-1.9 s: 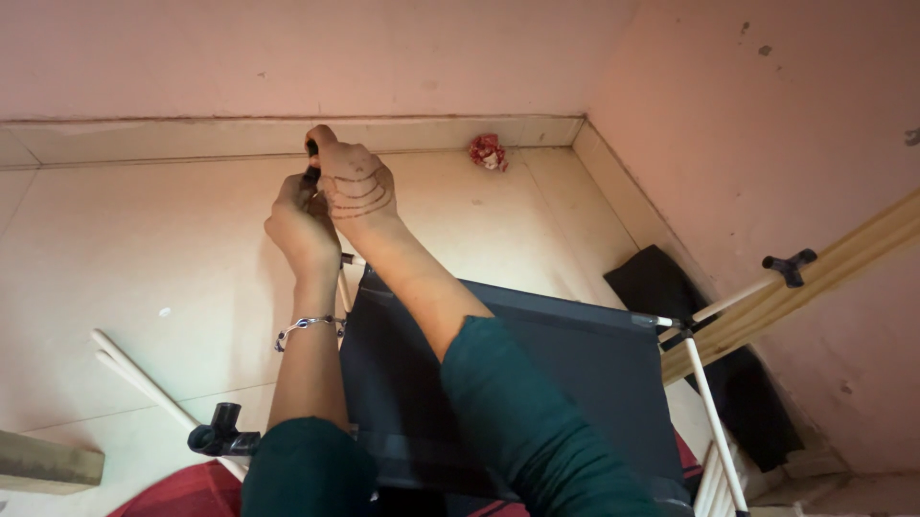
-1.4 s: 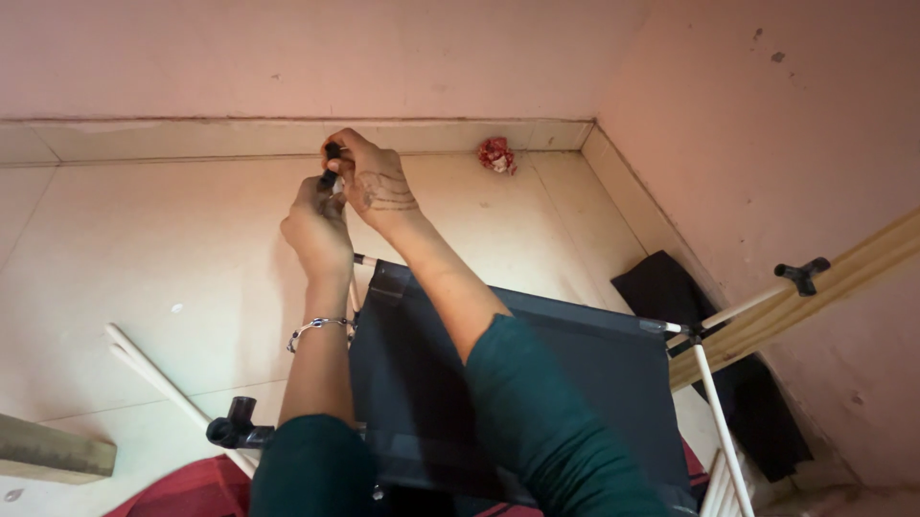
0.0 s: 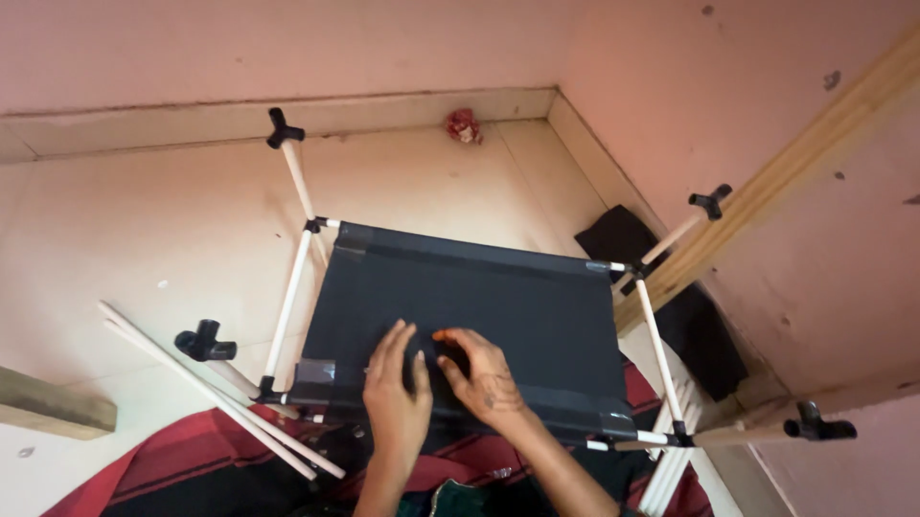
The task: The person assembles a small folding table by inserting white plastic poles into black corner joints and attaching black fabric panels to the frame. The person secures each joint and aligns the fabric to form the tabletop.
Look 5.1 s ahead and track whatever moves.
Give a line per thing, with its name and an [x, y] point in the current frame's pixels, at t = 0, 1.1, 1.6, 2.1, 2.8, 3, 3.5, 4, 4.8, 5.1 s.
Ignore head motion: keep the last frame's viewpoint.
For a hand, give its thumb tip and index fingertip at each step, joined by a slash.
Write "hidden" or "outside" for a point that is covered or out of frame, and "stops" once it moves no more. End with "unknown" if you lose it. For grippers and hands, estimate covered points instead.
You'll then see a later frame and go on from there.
left hand: [418, 354]/[408, 325] [289, 168]/[284, 154] [285, 170]/[281, 153] [281, 160]/[287, 152] [267, 156]/[286, 166] [317, 213]/[280, 182] [520, 429]/[516, 407] [528, 451]/[533, 425] [653, 505]/[663, 498] [694, 491]/[707, 484]
right hand: [439, 359]/[437, 334] [300, 139]/[278, 123] [289, 143]/[275, 122] [276, 156]/[277, 124] [275, 177]/[308, 131] [331, 227]/[359, 198] [561, 456]/[569, 428] [624, 448]/[625, 427] [715, 471]/[706, 460] [720, 413]/[729, 390]

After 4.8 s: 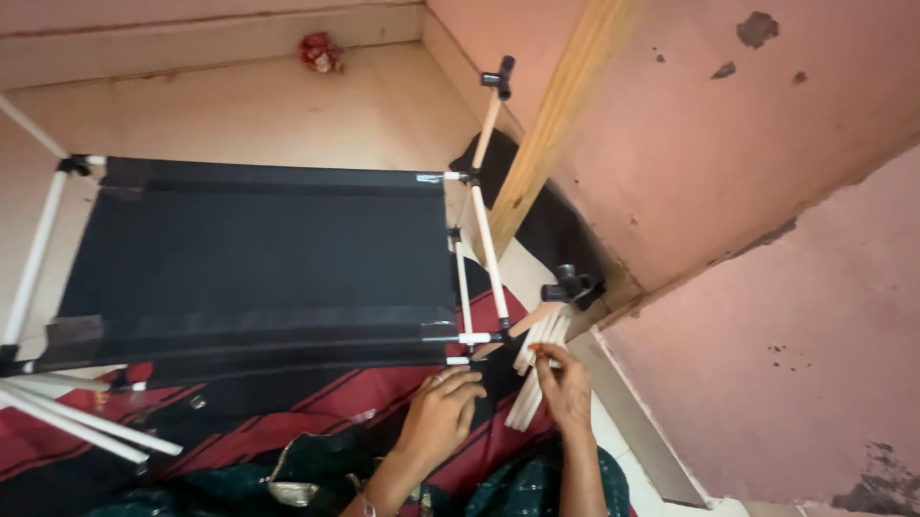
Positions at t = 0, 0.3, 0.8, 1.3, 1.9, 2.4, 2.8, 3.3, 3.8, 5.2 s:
black fabric panel: [543, 223] [543, 223] [544, 220] [555, 233] [559, 343] [567, 403] [640, 407] [345, 230] [324, 274] [347, 266]
left hand: [469, 399]/[479, 391] [507, 380]/[520, 371] [495, 374]/[504, 365] [513, 381]/[523, 373] [565, 373]/[567, 362] [504, 514]/[512, 495] [358, 486]/[376, 463] [251, 419]/[253, 384] [237, 398]/[248, 358] [240, 376]/[249, 359]
right hand: [541, 360]/[536, 352] [564, 310]/[573, 288] [556, 292]/[575, 271] [583, 269]/[607, 256] [629, 385]/[617, 360] [610, 371]/[576, 367] [624, 424]/[615, 377] [364, 184]/[393, 149] [234, 392]/[299, 316] [423, 335]/[442, 305]

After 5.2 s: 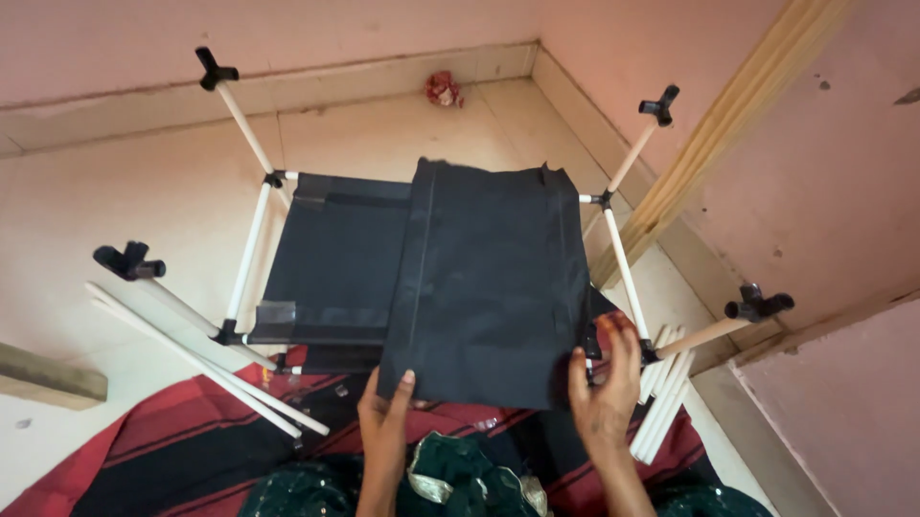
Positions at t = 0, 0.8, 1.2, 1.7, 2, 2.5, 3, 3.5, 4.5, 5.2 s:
black fabric panel: [489, 284] [489, 299] [493, 298] stops
long white plastic pole: [191, 359] [191, 359] [191, 359] [192, 344] [161, 346] [130, 374] [157, 302] [339, 285] [502, 408] [385, 354]
left hand: [409, 373]/[410, 361] [335, 399]/[339, 389] [259, 396]/[215, 398] [301, 394]/[232, 399] [264, 406]/[244, 395] [228, 418]/[186, 411] [307, 430]/[289, 407] [401, 397]/[377, 362] [504, 434]/[504, 377] [375, 334]/[404, 309]
right hand: [582, 353]/[605, 325] [428, 382]/[426, 384] [435, 382]/[442, 392] [437, 387]/[428, 406] [441, 389]/[441, 413] [447, 389]/[413, 414] [449, 392]/[417, 418] [452, 393]/[422, 417] [455, 412]/[437, 400] [449, 394]/[428, 407]

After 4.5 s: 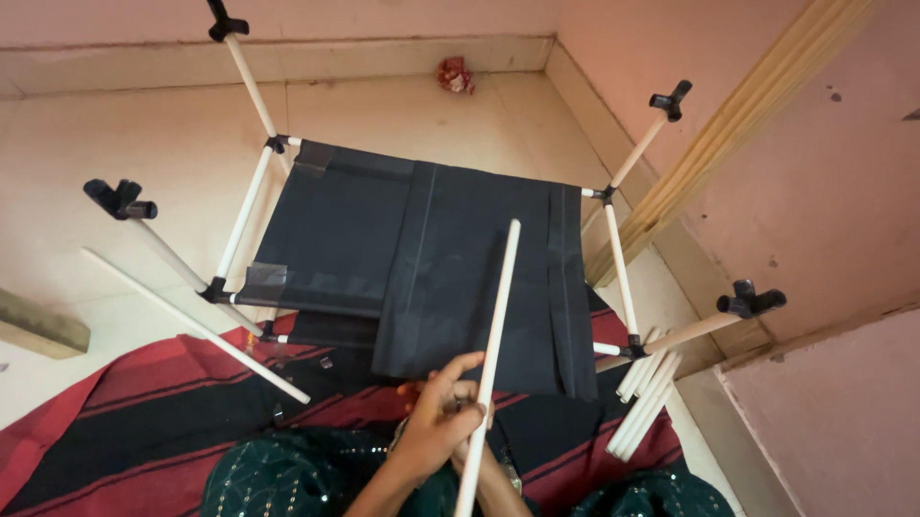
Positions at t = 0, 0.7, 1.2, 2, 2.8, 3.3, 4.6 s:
long white plastic pole: [487, 381] [373, 316] [358, 347] [351, 392] [362, 446] [416, 440] [330, 459]
left hand: [487, 408]/[492, 353] [365, 295]/[397, 274] [382, 298]/[414, 301] [364, 346]/[369, 310] [344, 423]/[372, 448] [414, 467]/[401, 461] [359, 415]/[364, 382]
right hand: [439, 387]/[423, 375] [435, 368]/[413, 379] [435, 366]/[406, 384] [438, 361]/[415, 372] [440, 344]/[420, 344] [443, 348]/[419, 359] [441, 352]/[417, 354]

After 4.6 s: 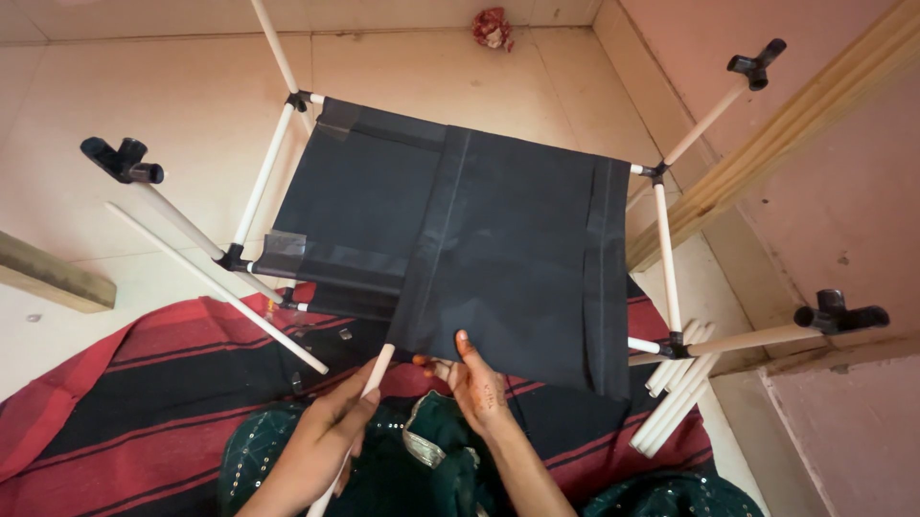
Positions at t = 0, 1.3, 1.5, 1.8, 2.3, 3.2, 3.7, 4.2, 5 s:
black fabric panel: [520, 258] [519, 257] [519, 259] [521, 259] [538, 255] [544, 265] stops
long white plastic pole: [345, 445] [351, 452] [352, 453] [360, 449] [392, 425] [404, 416] [408, 411] [427, 392] [426, 381]
left hand: [376, 394]/[383, 359] [395, 360]/[387, 328] [400, 354]/[404, 342] [405, 356]/[406, 364] [395, 399]/[413, 417] [402, 396]/[423, 421] [408, 418]/[427, 437] [422, 396]/[443, 416] [426, 405]/[447, 412]
right hand: [464, 332]/[438, 332] [458, 334]/[427, 338] [443, 332]/[408, 335] [421, 320]/[397, 316] [441, 316]/[422, 312] [441, 334]/[419, 328] [454, 329]/[435, 323] [450, 330]/[431, 325] [450, 334]/[429, 329]

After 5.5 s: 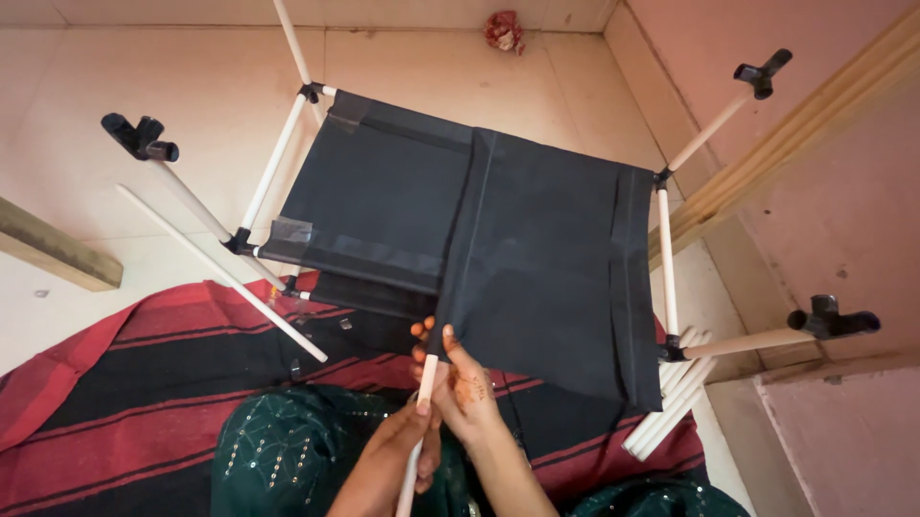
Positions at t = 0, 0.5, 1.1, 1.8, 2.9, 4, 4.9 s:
black fabric panel: [551, 266] [559, 265] [553, 248] [546, 249] [537, 256] [459, 224] [457, 226]
long white plastic pole: [430, 366] [447, 353] [450, 315] [449, 276] [454, 225] [387, 193] [385, 199]
left hand: [424, 403]/[441, 426] [434, 405]/[463, 425] [429, 392]/[460, 398] [419, 399]/[445, 410] [406, 370]/[434, 390] [314, 336]/[352, 341] [304, 320]/[275, 313]
right hand: [451, 328]/[429, 324] [460, 322]/[439, 318] [455, 331]/[436, 328] [445, 332]/[423, 334] [427, 339]/[412, 342] [488, 335]/[471, 329] [584, 371]/[544, 360]

